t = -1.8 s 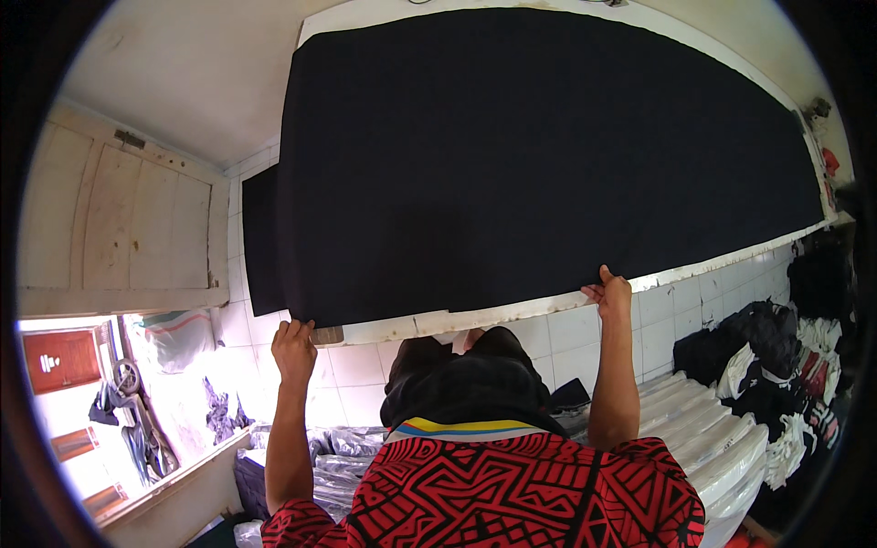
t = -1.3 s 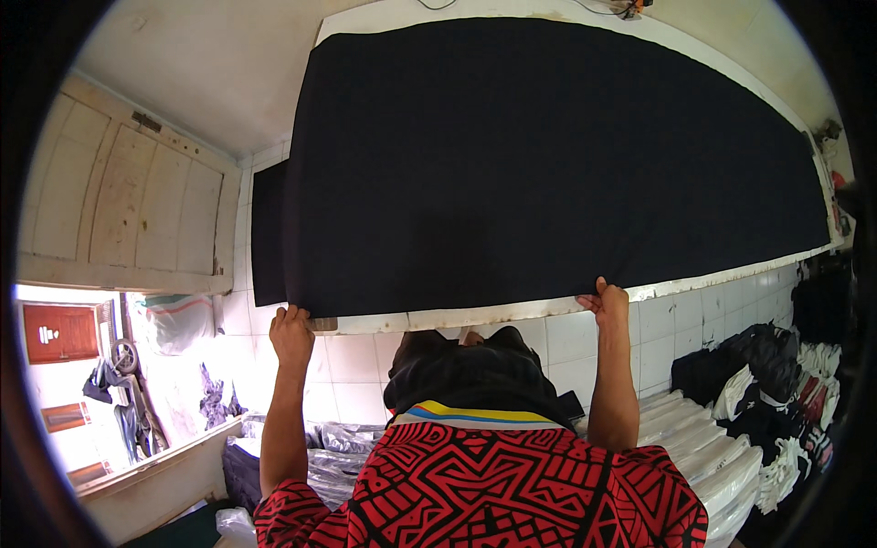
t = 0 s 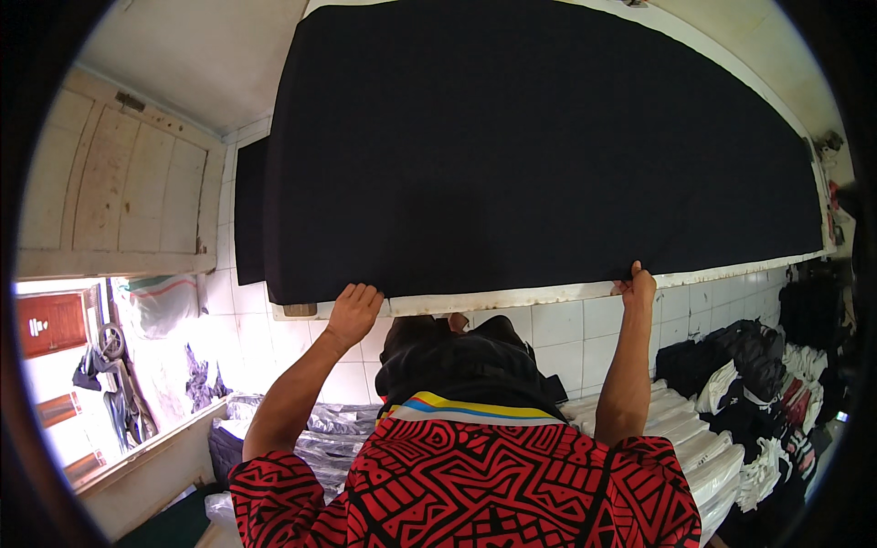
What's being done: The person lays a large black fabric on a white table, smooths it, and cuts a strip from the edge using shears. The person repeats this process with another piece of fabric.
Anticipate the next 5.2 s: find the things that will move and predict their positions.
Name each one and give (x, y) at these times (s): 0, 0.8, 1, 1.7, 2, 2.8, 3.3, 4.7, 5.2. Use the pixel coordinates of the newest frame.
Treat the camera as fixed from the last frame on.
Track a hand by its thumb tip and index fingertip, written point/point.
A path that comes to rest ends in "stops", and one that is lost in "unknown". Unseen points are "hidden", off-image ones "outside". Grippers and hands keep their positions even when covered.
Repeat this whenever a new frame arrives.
large black fabric sheet: (521, 153) (575, 148) (611, 150) (677, 166) (688, 160) (734, 177) (761, 182) (791, 194) (798, 193)
left hand: (373, 307)/(377, 297) (471, 243)/(459, 210) (563, 225)/(558, 194) (655, 222)/(649, 196) (670, 232)/(666, 206) (731, 245)/(732, 231) (759, 261)/(759, 246) (792, 251)/(793, 242) (797, 253)/(798, 246)
right hand: (636, 259)/(630, 263) (652, 258)/(650, 258) (691, 250)/(688, 251) (713, 250)/(707, 261) (730, 254)/(728, 257) (758, 252)/(751, 259) (775, 248)/(770, 252) (805, 246)/(802, 252) (811, 236)/(814, 240)

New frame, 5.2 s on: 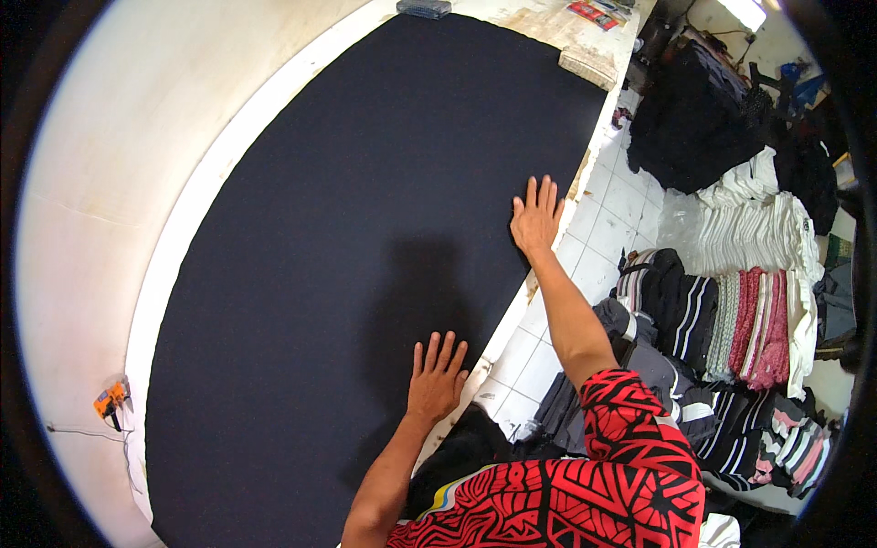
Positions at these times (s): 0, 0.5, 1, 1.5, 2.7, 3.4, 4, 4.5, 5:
large black fabric sheet: (356, 260) (314, 301) (257, 351) (225, 400) (211, 497) (222, 545) outside outside outside
left hand: (463, 374)/(461, 345) (473, 386)/(474, 359) (286, 397)/(265, 390) (288, 393)/(269, 386) (272, 516)/(263, 515) outside outside outside outside
right hand: (521, 198)/(540, 181) (535, 202)/(551, 185) (339, 236)/(337, 207) (182, 309)/(178, 295) (162, 438)/(153, 426) (268, 546)/(252, 542) outside outside outside

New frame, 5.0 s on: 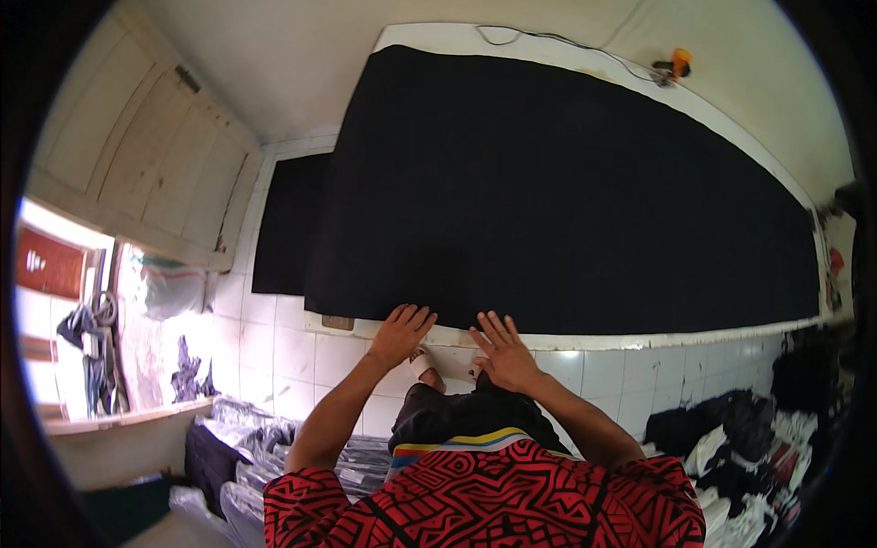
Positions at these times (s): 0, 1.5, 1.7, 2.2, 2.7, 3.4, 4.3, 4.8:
large black fabric sheet: (548, 199) (531, 218) (520, 220) (515, 224) (507, 219) (502, 206) (512, 194) (514, 185)
black tailor's shears: hidden (511, 402) (481, 394) (461, 357) (462, 343) (466, 314) (471, 269) (472, 249)
left hand: (420, 334)/(432, 312) (433, 329)/(449, 312) (444, 323)/(451, 314) (444, 328)/(455, 319) (443, 329)/(456, 318) (440, 324)/(452, 312) (369, 208)/(356, 189) (368, 209)/(356, 191)
right hand: (475, 361)/(473, 329) (503, 445)/(505, 434) (461, 439)/(475, 429) (443, 389)/(447, 393) (447, 368)/(447, 378) (453, 334)/(456, 348) (461, 284)/(462, 309) (460, 263)/(464, 286)

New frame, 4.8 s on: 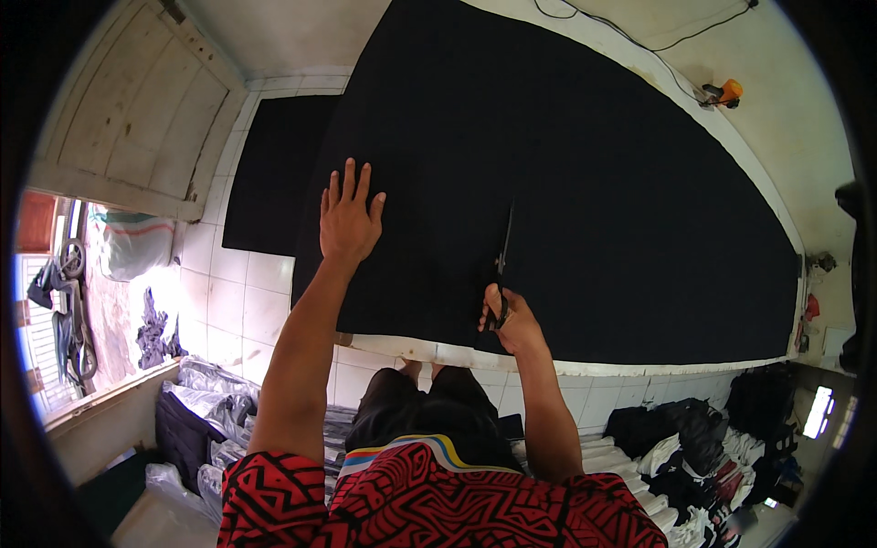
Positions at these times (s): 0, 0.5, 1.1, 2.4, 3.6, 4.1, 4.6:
large black fabric sheet: (562, 199) hidden hidden (583, 172) hidden (608, 146) (614, 139)
black tailor's shears: (502, 264) (499, 234) (501, 180) (498, 90) (503, 53) (503, 47) (507, 40)
right hand: (489, 283)/(483, 302) (498, 261)/(493, 284) (502, 234)/(497, 260) (514, 174)/(509, 203) (523, 109)/(519, 140) (520, 88)/(521, 118) (522, 67)/(524, 95)

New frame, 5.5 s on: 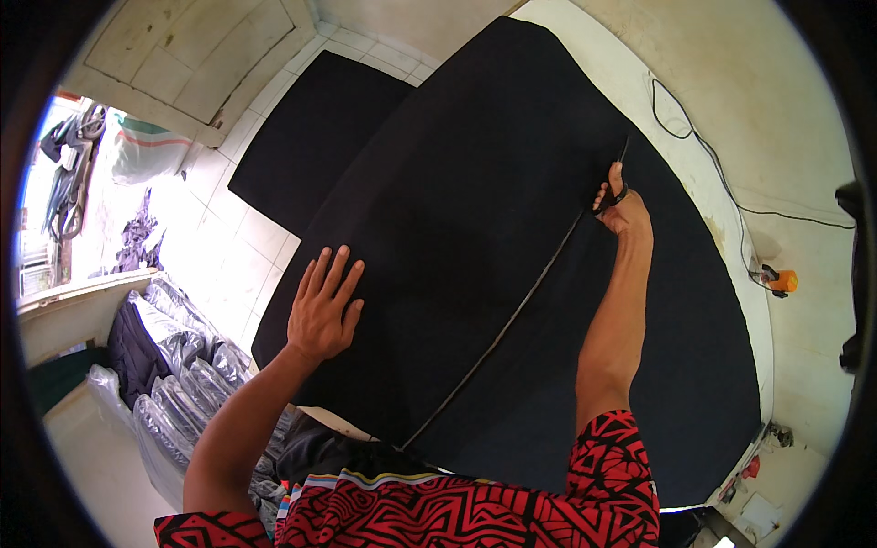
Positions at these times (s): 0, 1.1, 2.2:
large black fabric sheet: (658, 342) (640, 354) (640, 354)
long length of black fabric: (312, 140) (421, 245) (434, 182)
black tailor's shears: (618, 170) (639, 269) (492, 513)
left hand: (356, 301)/(359, 264) (355, 295)/(355, 258) (321, 374)/(303, 304)
right hand: (618, 159)/(606, 185) (601, 269)/(582, 262) (391, 258)/(390, 238)

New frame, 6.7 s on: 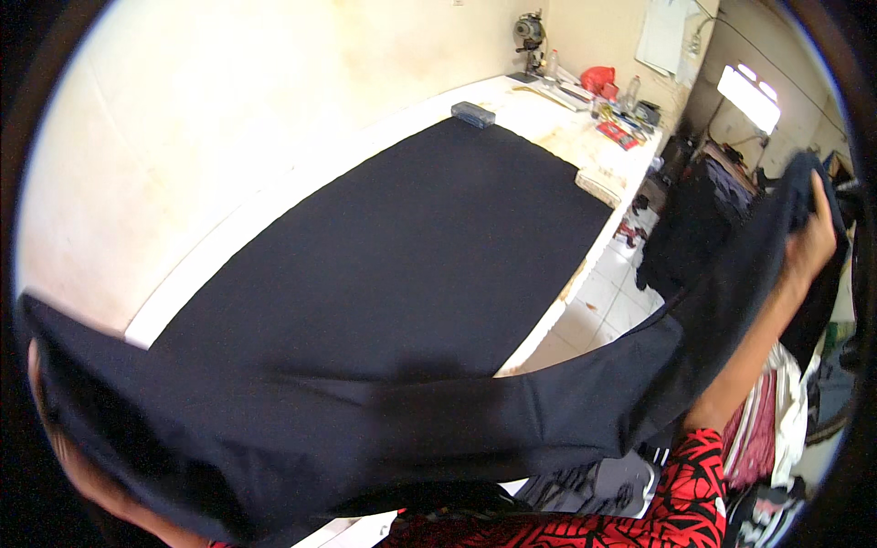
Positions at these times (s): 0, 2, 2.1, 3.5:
long length of black fabric: (438, 432) (461, 232) (465, 229) (410, 244)
blue-grey weight block: (473, 114) hidden hidden (447, 126)
left hand: (60, 350)/(49, 305) (394, 328)/(381, 322) (433, 297)/(421, 291) (506, 293)/(499, 309)
right hand: (798, 185)/(804, 166) (592, 199)/(591, 201) (592, 196)/(592, 198) (470, 121)/(468, 107)

